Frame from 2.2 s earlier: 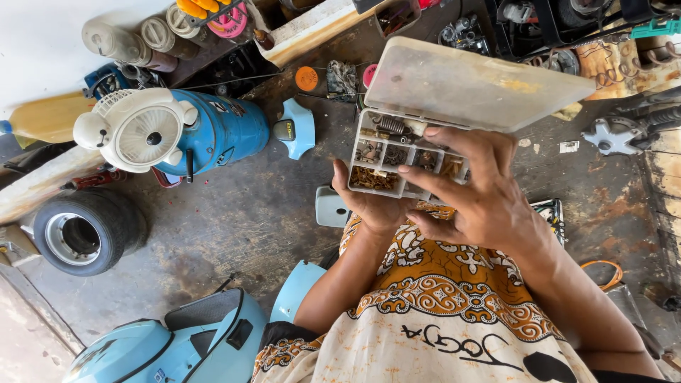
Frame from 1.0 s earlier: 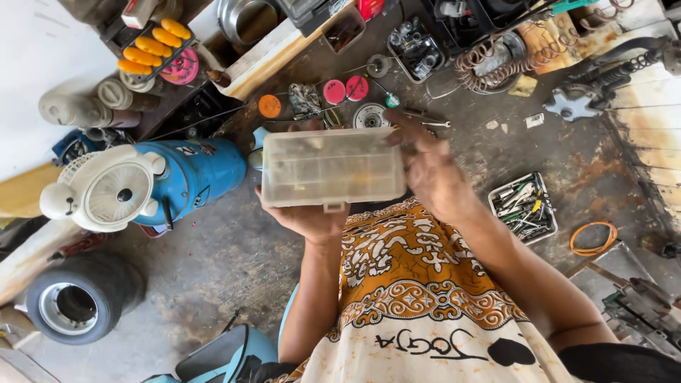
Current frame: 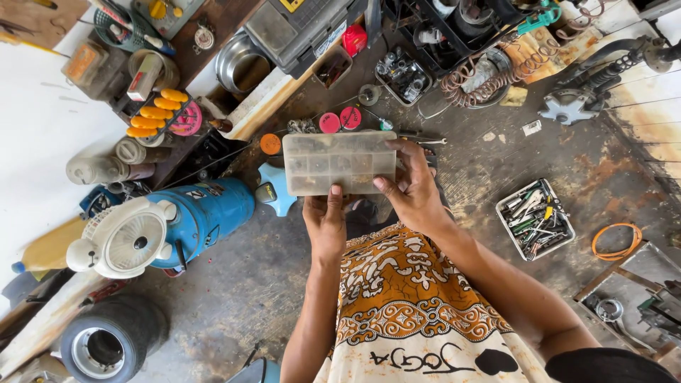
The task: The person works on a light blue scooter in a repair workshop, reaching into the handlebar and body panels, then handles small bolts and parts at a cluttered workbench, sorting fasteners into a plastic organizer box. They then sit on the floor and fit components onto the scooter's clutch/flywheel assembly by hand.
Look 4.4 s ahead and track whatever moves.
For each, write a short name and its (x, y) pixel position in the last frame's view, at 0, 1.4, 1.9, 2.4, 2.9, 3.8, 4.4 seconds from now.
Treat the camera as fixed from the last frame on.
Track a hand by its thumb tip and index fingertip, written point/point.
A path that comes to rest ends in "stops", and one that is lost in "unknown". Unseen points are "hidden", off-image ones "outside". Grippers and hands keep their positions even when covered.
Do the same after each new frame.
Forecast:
clear plastic organizer box: (338, 163) outside outside outside outside stops
left hand: (334, 189)/(335, 179) (375, 19)/(378, 26) outside outside outside outside outside
right hand: (377, 179)/(389, 142) outside outside outside outside outside outside

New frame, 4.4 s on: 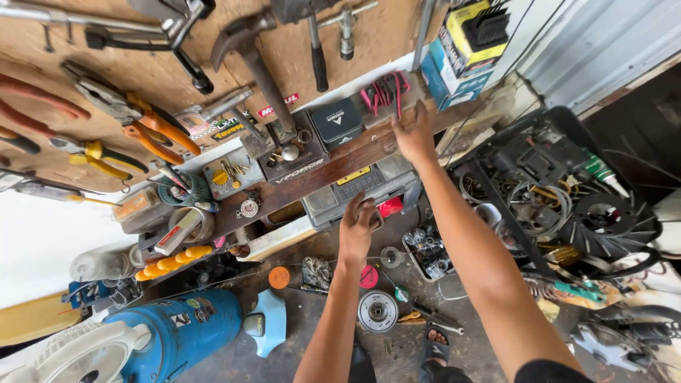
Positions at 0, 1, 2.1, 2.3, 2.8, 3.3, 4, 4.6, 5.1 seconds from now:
left hand: (367, 207)/(365, 195) (356, 365)/(377, 355) outside outside outside outside outside outside outside
right hand: (394, 122)/(414, 104) (418, 348)/(408, 328) outside outside outside outside outside outside outside

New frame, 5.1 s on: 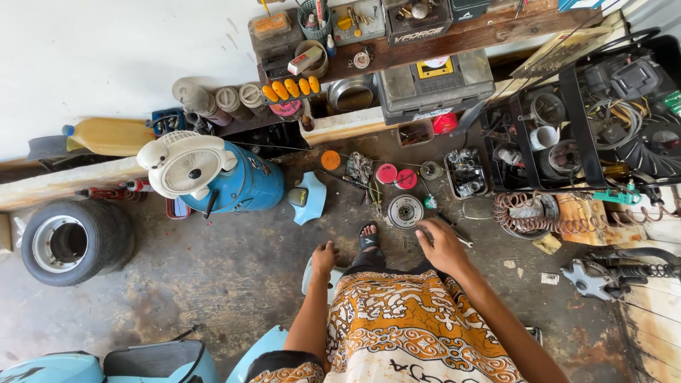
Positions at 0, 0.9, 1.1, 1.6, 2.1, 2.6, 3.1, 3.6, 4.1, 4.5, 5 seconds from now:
black finned fan wheel: (658, 143) (658, 143) (658, 143) (658, 143) (658, 143) (658, 143) (658, 143) (658, 143) (658, 143) (651, 164) outside
left hand: (332, 241)/(331, 245) (348, 235)/(350, 237) (349, 234)/(350, 237) (353, 230)/(354, 231) (374, 224)/(374, 227) (429, 221)/(427, 221) (542, 232)/(530, 229) (607, 203)/(601, 185) (589, 200)/(581, 169) stops
right hand: (418, 234)/(415, 225) (403, 238)/(399, 228) (404, 238)/(399, 228) (407, 236)/(404, 226) (428, 242)/(428, 233) (472, 259)/(471, 251) (591, 273)/(587, 265) outside (664, 185)/(671, 170) (654, 192)/(656, 171) outside

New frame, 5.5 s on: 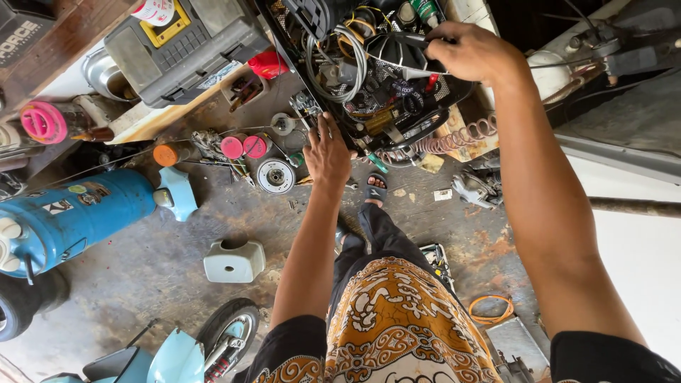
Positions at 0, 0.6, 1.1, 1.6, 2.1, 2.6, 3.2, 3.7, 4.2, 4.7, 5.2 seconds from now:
black finned fan wheel: (406, 55) (406, 53) (407, 48) (411, 53) (412, 57) (407, 65) (400, 81) stops
left hand: (351, 149)/(324, 113) (359, 120)/(354, 105) (387, 94)/(405, 84) (338, 84)/(336, 80) (324, 96)/(313, 92) (355, 129)/(351, 122) (370, 143)/(350, 107) (368, 127)/(349, 102) (361, 138)/(349, 109) (358, 139)/(347, 109) (365, 138)/(357, 106)
right hand: (434, 49)/(436, 35) (436, 55)/(432, 46) (438, 49)/(430, 49) (438, 49)/(430, 48) (439, 52)/(430, 50) (437, 65)/(431, 63) (424, 100)/(428, 80) (422, 101)/(427, 83) (427, 96)/(429, 81) (431, 94)/(430, 79) (415, 115)/(423, 90)

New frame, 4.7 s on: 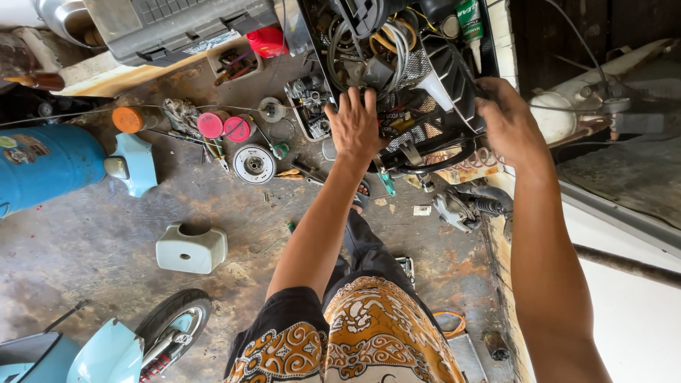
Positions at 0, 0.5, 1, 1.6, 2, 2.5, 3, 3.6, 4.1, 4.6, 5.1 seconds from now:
black finned fan wheel: (452, 81) (443, 87) (441, 85) (447, 79) (438, 73) stops
cordless impact wrench: (368, 14) (368, 14) (368, 14) (368, 14) outside outside outside outside outside outside outside
left hand: (373, 135)/(368, 99) (380, 134)/(380, 98) (373, 130)/(375, 91) (383, 128)/(377, 87) (385, 125)/(378, 88) (388, 126)/(379, 87) (385, 125)/(380, 87) (374, 117)/(376, 86) (394, 129)/(377, 86) (333, 221)/(324, 209) (238, 300)/(241, 292)
right hand: (475, 103)/(473, 86) (448, 121)/(462, 96) (454, 126)/(462, 95) (443, 88)/(459, 50) (363, 11)/outside (445, 35)/(447, 2) outside (407, 4)/outside (360, 38)/(373, 2) (397, 222)/(395, 210) (350, 296)/(347, 287)

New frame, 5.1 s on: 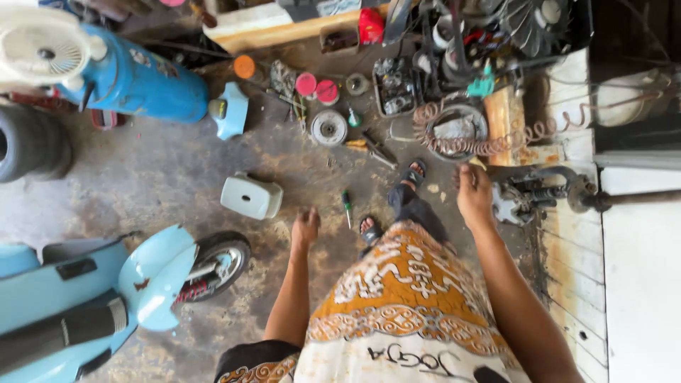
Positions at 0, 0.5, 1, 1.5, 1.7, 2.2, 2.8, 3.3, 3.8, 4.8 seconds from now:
round metal clutch assembly: (329, 129) (329, 129) (329, 129) (329, 129) (329, 129) (329, 129) (329, 129) (329, 129) (319, 111) (291, 103)
dark flat metal tool: (373, 146) (373, 146) (373, 146) (373, 146) (373, 146) (373, 146) (373, 146) (373, 146) (366, 130) (365, 70)
left hand: (317, 212)/(314, 214) (307, 262)/(310, 262) (292, 281)/(296, 279) (286, 264)/(290, 261) (254, 248)/(261, 246) (151, 199)/(161, 198) (180, 101)/(187, 103) (250, 94)/(255, 104) (306, 115)/(295, 114) (284, 102)/(274, 102)
right hand: (464, 168)/(457, 168) (358, 237)/(356, 229) (377, 237)/(373, 231) (352, 223)/(348, 217) (312, 194)/(309, 189) (268, 146)/(273, 144) (312, 141)/(317, 145) (323, 111)/(328, 114) (368, 136)/(375, 127) (359, 83)/(360, 87)

